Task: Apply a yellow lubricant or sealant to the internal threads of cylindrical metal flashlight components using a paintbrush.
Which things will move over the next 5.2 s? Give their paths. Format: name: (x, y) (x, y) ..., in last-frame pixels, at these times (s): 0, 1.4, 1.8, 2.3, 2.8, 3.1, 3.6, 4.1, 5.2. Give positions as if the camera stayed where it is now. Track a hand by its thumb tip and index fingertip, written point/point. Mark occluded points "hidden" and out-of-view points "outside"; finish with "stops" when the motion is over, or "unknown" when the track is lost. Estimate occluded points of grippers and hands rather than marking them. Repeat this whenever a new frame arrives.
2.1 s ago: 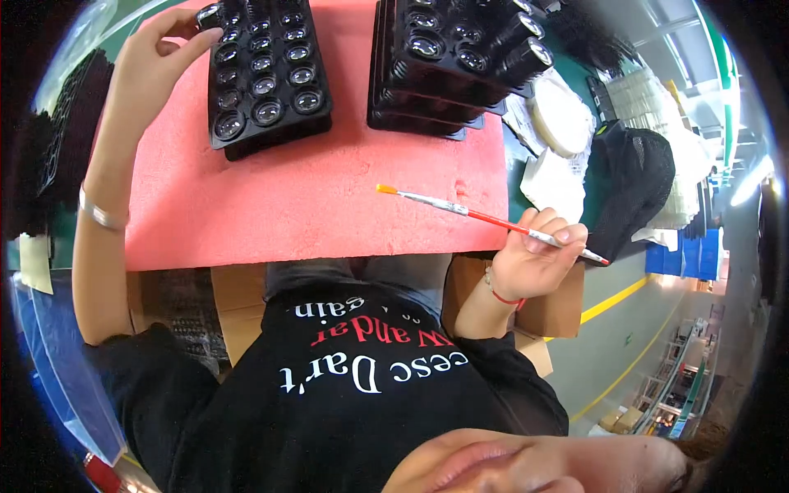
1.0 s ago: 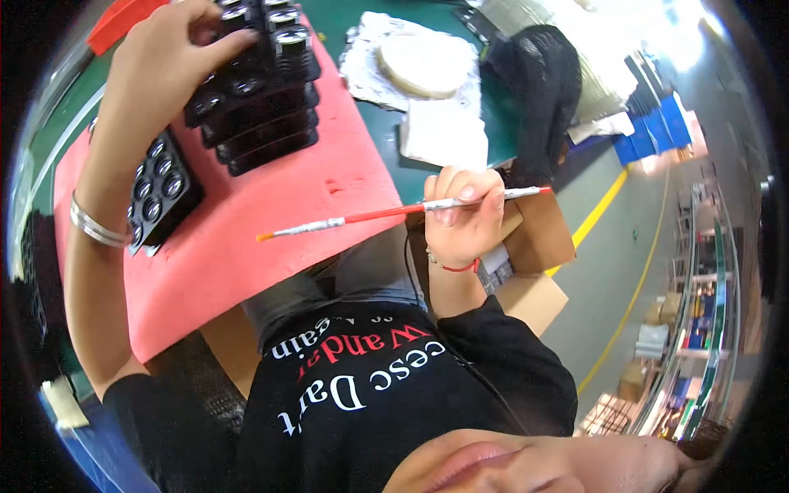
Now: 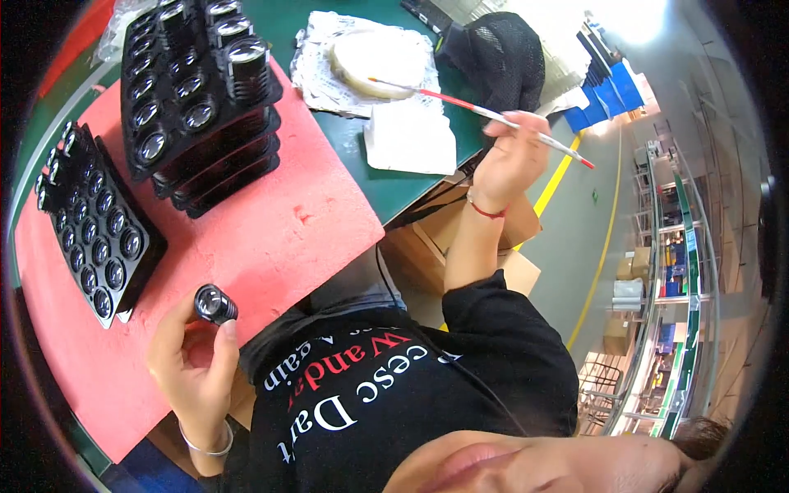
red-handled paintbrush: (483, 112) (357, 225) (357, 239) (348, 229) (353, 223) (351, 222) (351, 226) (363, 240) (482, 104)
black cylindrical flashlight part: (216, 304) (218, 297) (215, 288) (215, 289) (97, 271) (70, 171) (75, 158) (70, 170) (70, 170)
black cylindrical flashlight part: (248, 69) (248, 69) (248, 69) (248, 69) (248, 69) (248, 69) (248, 69) (252, 52) (208, 300)
left hand: (222, 327)/(200, 296) (222, 327)/(204, 290) (227, 314)/(204, 286) (222, 313)/(204, 284) (120, 292)/(84, 266) (82, 182)/(64, 176) (80, 170)/(64, 181) (271, 75)/(204, 55) (216, 322)/(193, 294)
right hand: (539, 124)/(512, 117) (465, 195)/(431, 203) (475, 192)/(440, 204) (464, 197)/(427, 202) (466, 195)/(433, 205) (462, 202)/(430, 209) (461, 204)/(428, 208) (466, 202)/(429, 211) (554, 134)/(531, 126)

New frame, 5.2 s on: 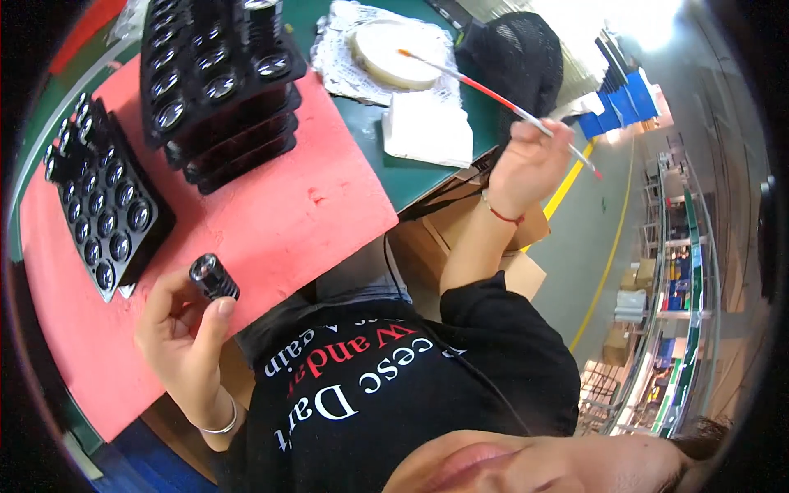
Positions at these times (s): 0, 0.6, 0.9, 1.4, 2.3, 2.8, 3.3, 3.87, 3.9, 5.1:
red-handled paintbrush: (503, 102) (367, 214) (364, 215) (365, 214) (368, 205) (366, 211) (428, 201) (513, 108) (510, 108) (374, 209)
black cylindrical flashlight part: (215, 279) (223, 266) (223, 268) (222, 274) (71, 157) hidden hidden (70, 155) stops
black cylindrical flashlight part: (260, 21) (260, 21) (260, 21) (260, 21) (260, 21) (260, 21) (257, 14) (240, 296) (235, 300) (241, 260)
left hand: (222, 301)/(200, 270) (233, 293)/(210, 268) (229, 296)/(209, 264) (224, 299)/(210, 261) (76, 168)/(64, 164) (71, 138)/(53, 155) (282, 25)/(222, 14) (233, 304)/(227, 265) (232, 313)/(224, 276) (236, 292)/(219, 263)
right hand: (572, 137)/(550, 127) (489, 189)/(454, 195) (479, 190)/(446, 198) (478, 192)/(446, 198) (483, 192)/(451, 198) (482, 193)/(449, 195) (531, 195)/(500, 198) (545, 116)/(525, 110) (541, 114)/(522, 109) (494, 180)/(457, 185)

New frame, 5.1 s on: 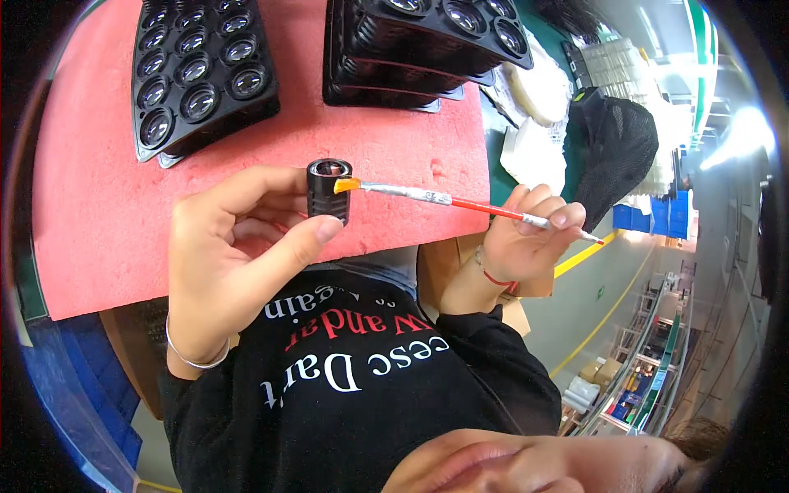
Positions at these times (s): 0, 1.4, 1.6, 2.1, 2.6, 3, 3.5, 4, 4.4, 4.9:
red-handled paintbrush: (473, 206) (486, 194) (488, 195) (493, 204) (504, 207) (620, 194) (606, 179) (479, 191) (449, 199) (452, 201)
black cylindrical flashlight part: (329, 191) (148, 5) (145, 4) outside outside outside stops
black cylindrical flashlight part: hidden hidden hidden hidden outside (288, 218) (281, 202) (292, 172) (289, 175) (287, 188)
left hand: (328, 223)/(316, 182) (149, 19)/(135, 15) (149, 15)/(133, 15) unknown
right hand: (585, 233)/(556, 223) (574, 231)/(547, 221) (572, 232)/(545, 222) (570, 236)/(542, 220) (574, 242)/(547, 223) (641, 233)/(626, 210) (632, 196)/(614, 183) (589, 237)/(563, 220) (564, 241)/(533, 223) (561, 244)/(532, 224)

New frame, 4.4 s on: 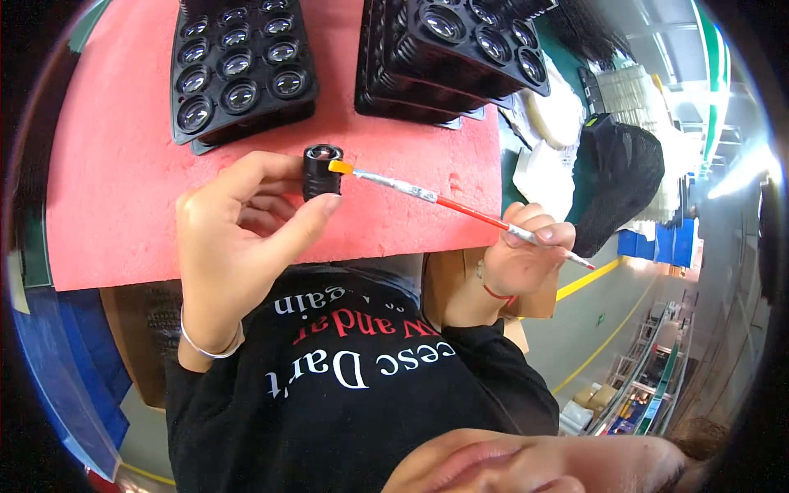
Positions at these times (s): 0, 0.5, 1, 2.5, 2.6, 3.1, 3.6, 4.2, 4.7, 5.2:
red-handled paintbrush: (466, 210) (468, 212) (474, 208) hidden (482, 220) (544, 245) (613, 206) (584, 196) (484, 222) (486, 217)
black cylindrical flashlight part: (323, 173) (322, 183) (231, 150) outside stops
black cylindrical flashlight part: (529, 3) (529, 3) (529, 3) (529, 3) (529, 3) outside (362, 223) (347, 189) (359, 189) (352, 194)
left hand: (326, 200)/(306, 172) (317, 207)/(313, 170) (241, 175)/(224, 113) outside outside (536, 5)/outside (349, 242)/(361, 206) (346, 220)/(340, 178) (359, 221)/(345, 185) (350, 225)/(344, 180)

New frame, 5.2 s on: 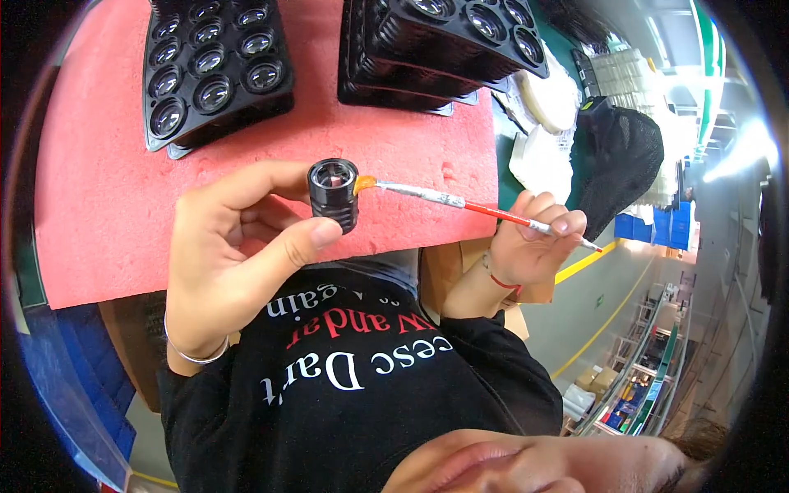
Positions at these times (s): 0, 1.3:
black cylindrical flashlight part: (333, 195) outside
left hand: (332, 229)/(323, 179) (199, 5)/(171, 4)

